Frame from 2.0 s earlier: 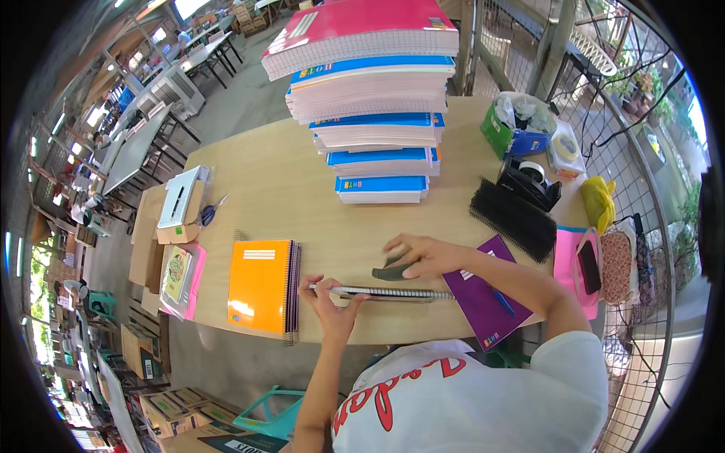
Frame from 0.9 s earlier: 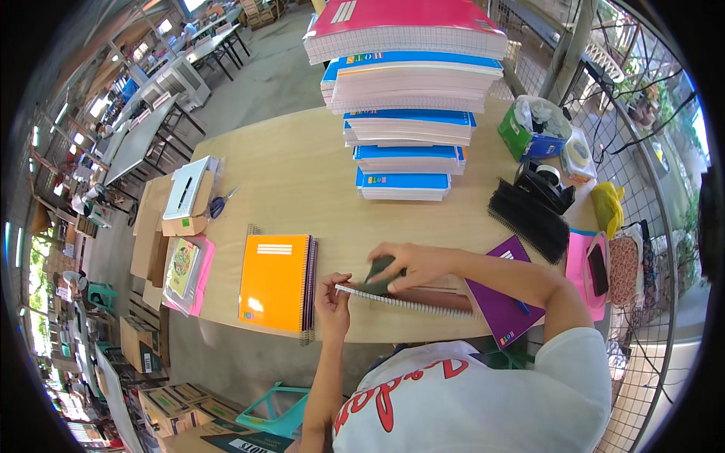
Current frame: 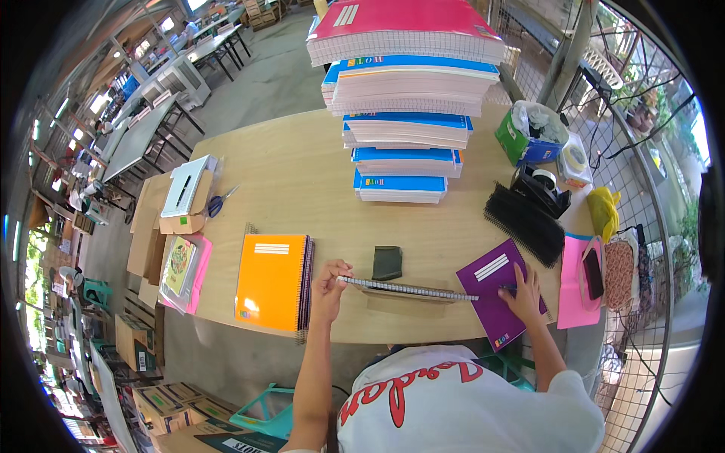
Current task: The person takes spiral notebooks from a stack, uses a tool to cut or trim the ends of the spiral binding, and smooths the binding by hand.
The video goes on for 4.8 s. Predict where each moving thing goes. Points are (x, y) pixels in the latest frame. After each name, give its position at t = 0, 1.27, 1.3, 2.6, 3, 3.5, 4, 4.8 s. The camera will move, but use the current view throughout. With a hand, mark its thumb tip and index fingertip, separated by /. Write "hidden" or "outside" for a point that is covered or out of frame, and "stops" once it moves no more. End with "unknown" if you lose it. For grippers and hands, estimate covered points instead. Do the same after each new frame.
brown spiral notebook: (406, 290) (417, 290) (417, 289) (271, 279) (272, 279) (300, 284) stops
bright pink notebook: (402, 22) (402, 22) (402, 22) (402, 22) (402, 22) (402, 22) (377, 1) (449, 19)
blue-handled pliers: (511, 290) (332, 254) (331, 253) (507, 274) (504, 275) (506, 275) (517, 279) (517, 279)
left hand: (350, 279)/(349, 276) (360, 273)/(355, 262) (360, 273)/(356, 262) (229, 276)/(229, 275) (241, 278)/(238, 275) (474, 52)/(507, 37) (467, 48)/(498, 44) (471, 41)/(494, 30)
right hand: (501, 290)/(512, 264) (355, 272)/(349, 268) (355, 272)/(350, 269) (505, 280)/(514, 266) (503, 282)/(514, 268) (499, 278)/(511, 267) (520, 269)/(534, 255) (531, 208)/(550, 177)

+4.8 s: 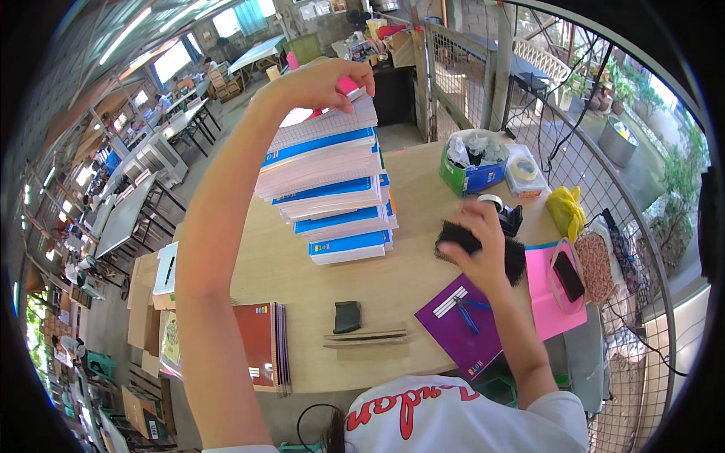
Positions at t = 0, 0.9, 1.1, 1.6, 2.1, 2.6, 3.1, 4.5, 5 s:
bright pink notebook: (317, 102) (305, 81) (307, 76) (273, 96) (270, 99) (298, 99) (307, 87) (297, 333) (359, 336)
left hand: (349, 110)/(368, 91) (334, 95)/(370, 96) (332, 95)/(377, 98) (344, 96)/(352, 82) (341, 90)/(328, 89) (334, 106)/(341, 93) (329, 83)/(326, 57) (287, 339)/(280, 330) (333, 357)/(324, 339)
right hand: (444, 244)/(454, 211) (363, 116)/(374, 92) (365, 120)/(375, 94) (359, 107)/(376, 80) (359, 97)/(364, 78) (354, 97)/(358, 81) (360, 94)/(368, 72) (341, 329)/(336, 319) (403, 336)/(402, 323)

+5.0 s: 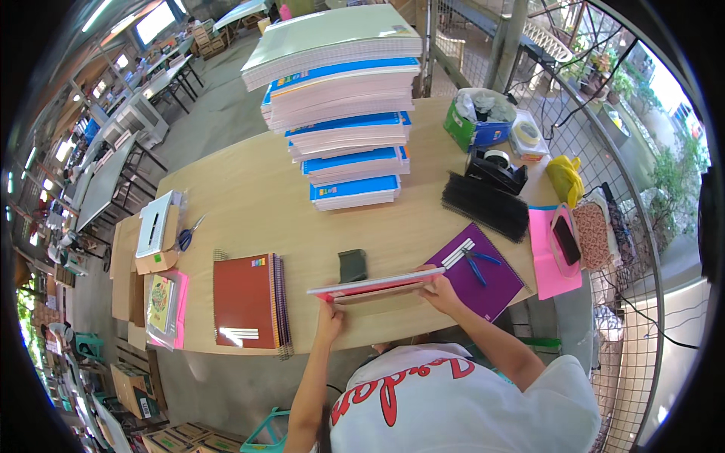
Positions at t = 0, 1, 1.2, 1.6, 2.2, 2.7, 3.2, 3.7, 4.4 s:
dark green rubber pad: (352, 265) (352, 265) (352, 265) (352, 265) (352, 265) (352, 265) (360, 266) (452, 258) (428, 279)
black spiral coil: hidden (488, 247) (486, 259) (480, 262) (479, 263) (475, 265) (456, 291) (455, 286) (425, 300)
left hand: (343, 307)/(335, 287) (432, 275)/(432, 269) (431, 276)/(433, 272) (430, 280)/(430, 275) (434, 280)/(432, 274) (433, 282)/(436, 276) (444, 297)/(443, 287) (429, 293)/(424, 285) (396, 295)/(386, 282)
right hand: (422, 287)/(423, 273) (474, 245)/(461, 237) (465, 265)/(451, 257) (453, 277)/(448, 270) (455, 277)/(453, 270) (446, 285)/(441, 272) (370, 277)/(353, 255) (461, 284)/(441, 276) (432, 286)/(421, 272)

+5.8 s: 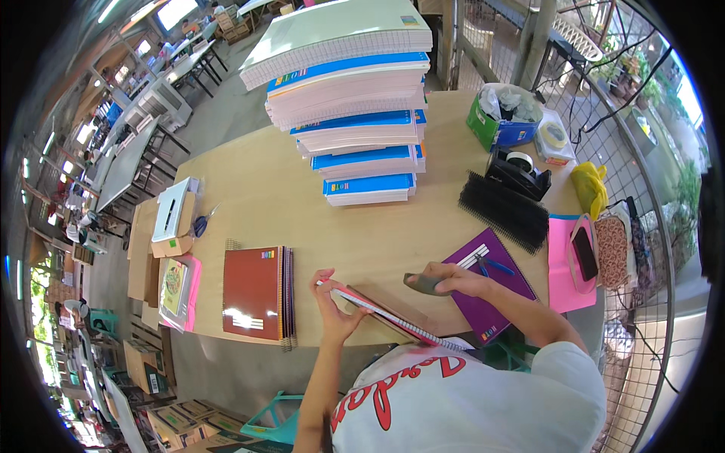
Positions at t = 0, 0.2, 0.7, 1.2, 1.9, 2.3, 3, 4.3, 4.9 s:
bright pink notebook: (397, 322) (391, 318) (388, 316) (393, 320) (387, 318) (382, 318) (390, 311) (404, 313) (415, 317)
dark green rubber pad: (426, 283) (420, 305) (408, 293) (385, 295) (364, 284) (357, 277) (386, 264) stops
blue-handled pliers: (488, 266) (488, 266) (488, 266) (488, 266) (488, 266) (488, 266) (488, 266) (341, 245) (362, 290)
black spiral coil: (413, 332) (413, 334) (404, 329) (405, 332) (391, 322) (378, 324) (394, 315) (409, 308) (421, 304)
left hand: (377, 306)/(342, 283) (380, 313)/(336, 279) (378, 313)/(337, 282) (377, 312)/(338, 282) (337, 289)/(328, 281) (337, 290)/(319, 270) (364, 299)/(349, 289) (358, 284)/(347, 259) (355, 284)/(330, 258)
right hand: (435, 303)/(412, 288) (425, 330)/(406, 311) (406, 318)/(396, 298) (387, 320)/(372, 302) (369, 299)/(360, 285) (352, 300)/(339, 285) (426, 273)/(432, 253) (353, 278)/(349, 273) (369, 298)/(367, 275)

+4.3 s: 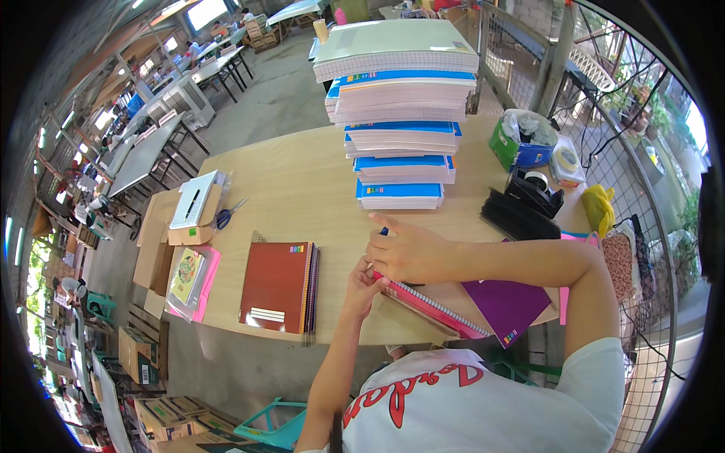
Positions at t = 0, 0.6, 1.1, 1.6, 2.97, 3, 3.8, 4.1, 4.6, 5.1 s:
bright pink notebook: (431, 309) (439, 315) (277, 258) (278, 283) stops
pale green notebook: (394, 39) (394, 39) (394, 39) (394, 39) (405, 39) (405, 39) (401, 44) (365, 40) (411, 8) (373, 239)
blue-handled pliers: (383, 236) (394, 282) (314, 208) (306, 244) (468, 296) (469, 296) (481, 280) (566, 131) outside (523, 202)
brown cardboard stand: (421, 319) (421, 319) (421, 319) hidden (420, 305) (420, 305) (423, 298) (393, 300) stops
black spiral coil: (434, 306) (445, 304) (311, 272) (309, 295) (307, 285) stops
left hand: (390, 278)/(380, 255) (386, 279)/(363, 254) (242, 271)/(238, 261) (247, 294)/(242, 283) (451, 62)/(477, 54) (450, 61)/(476, 54) (442, 49)/(467, 45) (436, 40)/(457, 33) (432, 55)/(430, 13) (332, 249)/(322, 234)
right hand: (392, 267)/(389, 262) (405, 287)/(404, 266) (310, 223)/(319, 200) (309, 264)/(315, 238) (454, 326)/(446, 301) (455, 323)/(446, 298) (459, 304)/(448, 280) (509, 148)/(508, 131) (449, 5)/(452, 1) (446, 257)/(448, 241)

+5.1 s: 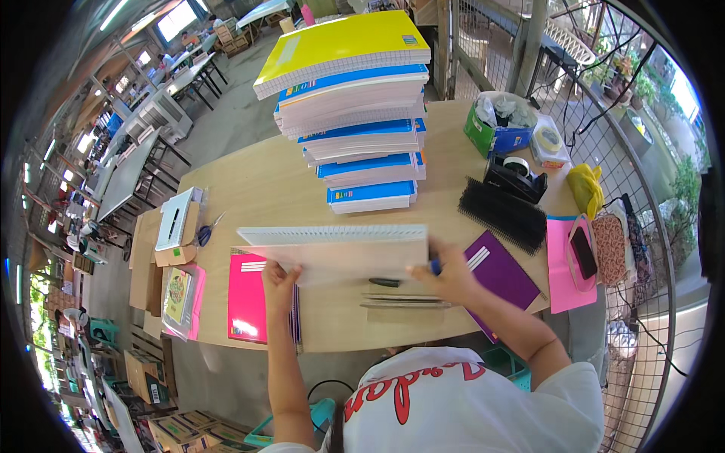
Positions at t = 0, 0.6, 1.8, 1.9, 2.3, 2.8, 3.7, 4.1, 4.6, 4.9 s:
pale green notebook: (338, 253) (324, 283) (373, 295) stops
blue-handled pliers: (434, 264) (378, 296) (468, 286) (493, 273) (516, 278) (516, 278) (516, 278) (516, 278) (516, 278) hidden
black spiral coil: hidden hidden hidden hidden hidden (499, 223) (499, 272) (494, 273) (491, 285) (491, 290)
left hand: (300, 265)/(289, 251) (304, 293)/(295, 280) (425, 290)/(431, 278) (427, 287)/(435, 275) (431, 286)/(438, 278) (435, 288)/(438, 284) (438, 294)/(441, 289) stops
right hand: (410, 267)/(412, 250) (383, 298)/(387, 284) (443, 302)/(451, 280) (459, 298)/(471, 272) (485, 231)/(489, 224) (486, 223)/(488, 215) (475, 282)/(464, 274) (472, 285)/(465, 281) (470, 297)/(463, 289) (462, 299)/(459, 285)

